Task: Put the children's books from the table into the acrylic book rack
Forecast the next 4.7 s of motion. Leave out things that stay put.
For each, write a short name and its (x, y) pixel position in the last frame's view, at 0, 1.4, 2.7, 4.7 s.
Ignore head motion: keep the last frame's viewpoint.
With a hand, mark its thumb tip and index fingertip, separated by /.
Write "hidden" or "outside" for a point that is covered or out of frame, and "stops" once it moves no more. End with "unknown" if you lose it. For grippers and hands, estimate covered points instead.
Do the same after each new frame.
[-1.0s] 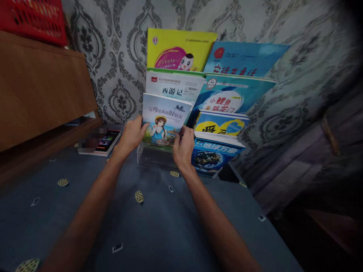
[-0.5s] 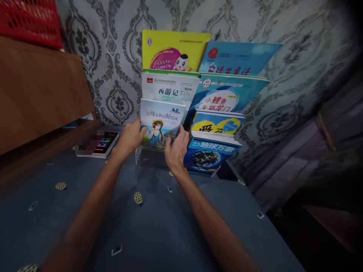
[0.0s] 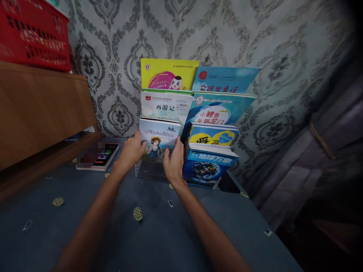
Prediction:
left hand: (145, 142)/(141, 137) (146, 137)/(145, 118) (144, 138)/(143, 135) (143, 139)/(145, 125)
right hand: (168, 149)/(177, 134) (166, 152)/(175, 137) (168, 152)/(175, 136) (166, 150)/(172, 140)

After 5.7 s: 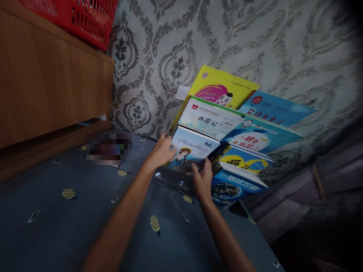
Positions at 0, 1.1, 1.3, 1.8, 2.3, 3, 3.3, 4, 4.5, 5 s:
left hand: (176, 149)/(176, 142) (178, 151)/(178, 138) (178, 151)/(179, 138) (179, 150)/(178, 131) (180, 150)/(179, 126) (174, 149)/(173, 125) (160, 143)/(162, 128) (154, 140)/(158, 130) (146, 154)/(146, 146) (121, 163)/(114, 153)

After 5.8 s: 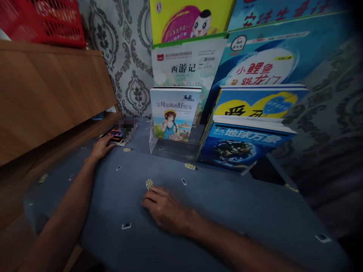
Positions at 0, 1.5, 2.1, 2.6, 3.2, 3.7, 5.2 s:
black book with red title band: (116, 134) (118, 132) (120, 134) (118, 134) (121, 150) (123, 153) (164, 191)
left hand: (114, 143)/(114, 136) (151, 136)/(156, 130) (131, 142)/(123, 133) (118, 143)/(121, 138) (129, 165)/(133, 163) (122, 142)/(119, 137) (152, 178)/(161, 174)
right hand: (147, 204)/(146, 210) (146, 206)/(145, 207) (147, 206)/(148, 208) (148, 203)/(146, 207) (148, 202)/(144, 206) (149, 202)/(144, 206) (153, 201)/(157, 178)

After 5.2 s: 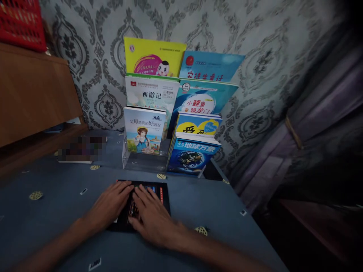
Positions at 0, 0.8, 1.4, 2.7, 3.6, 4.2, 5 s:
black book with red title band: (139, 206) (140, 208) (136, 216) (137, 217) (135, 205) (152, 196) (143, 230)
left hand: (126, 194)/(135, 188) (125, 193)/(133, 186) (123, 193)/(130, 186) (126, 196)/(132, 191) (146, 230)/(150, 212) (134, 193)/(131, 202) (126, 191)/(126, 186)
right hand: (128, 219)/(131, 194) (151, 203)/(155, 184) (150, 202)/(154, 185) (154, 207)/(153, 191) (161, 196)/(158, 185) (173, 189)/(168, 186) (157, 205)/(153, 202)

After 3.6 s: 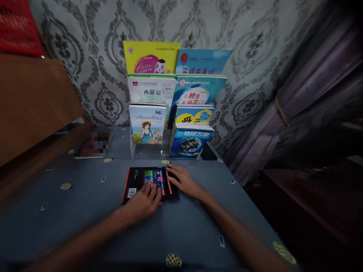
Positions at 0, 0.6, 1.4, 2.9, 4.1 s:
black book with red title band: (150, 184) (161, 171) (154, 196) (155, 194) (131, 192)
left hand: (159, 202)/(161, 189) (150, 174)/(148, 181) (141, 175)/(139, 172) (166, 214)/(170, 200) (156, 202)/(151, 192)
right hand: (168, 177)/(165, 169) (179, 170)/(174, 168) (167, 182)/(163, 181) (170, 174)/(163, 168) (161, 180)/(158, 187)

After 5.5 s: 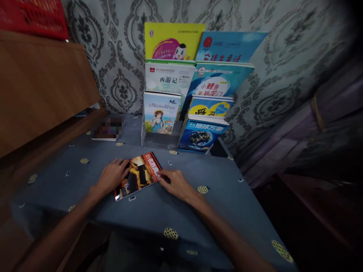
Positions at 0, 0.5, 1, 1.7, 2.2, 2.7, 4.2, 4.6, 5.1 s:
black book with red title band: (137, 175) (138, 167) (139, 166) (139, 164) (139, 163) (138, 166) (138, 167) (139, 168) (143, 158)
left hand: (129, 167)/(129, 164) (129, 169)/(129, 166) (134, 170)/(133, 167) (147, 181)/(148, 174) (148, 184)/(147, 175) (132, 161)/(135, 159) (129, 161)/(129, 154) (128, 155)/(128, 152) (132, 144)/(135, 143)
right hand: (158, 177)/(155, 178) (147, 162)/(143, 155) (148, 160)/(144, 154) (160, 175)/(152, 172) (156, 181)/(150, 179) (137, 199)/(131, 192) (144, 163)/(142, 156) (145, 165)/(143, 157) (154, 154)/(153, 148)

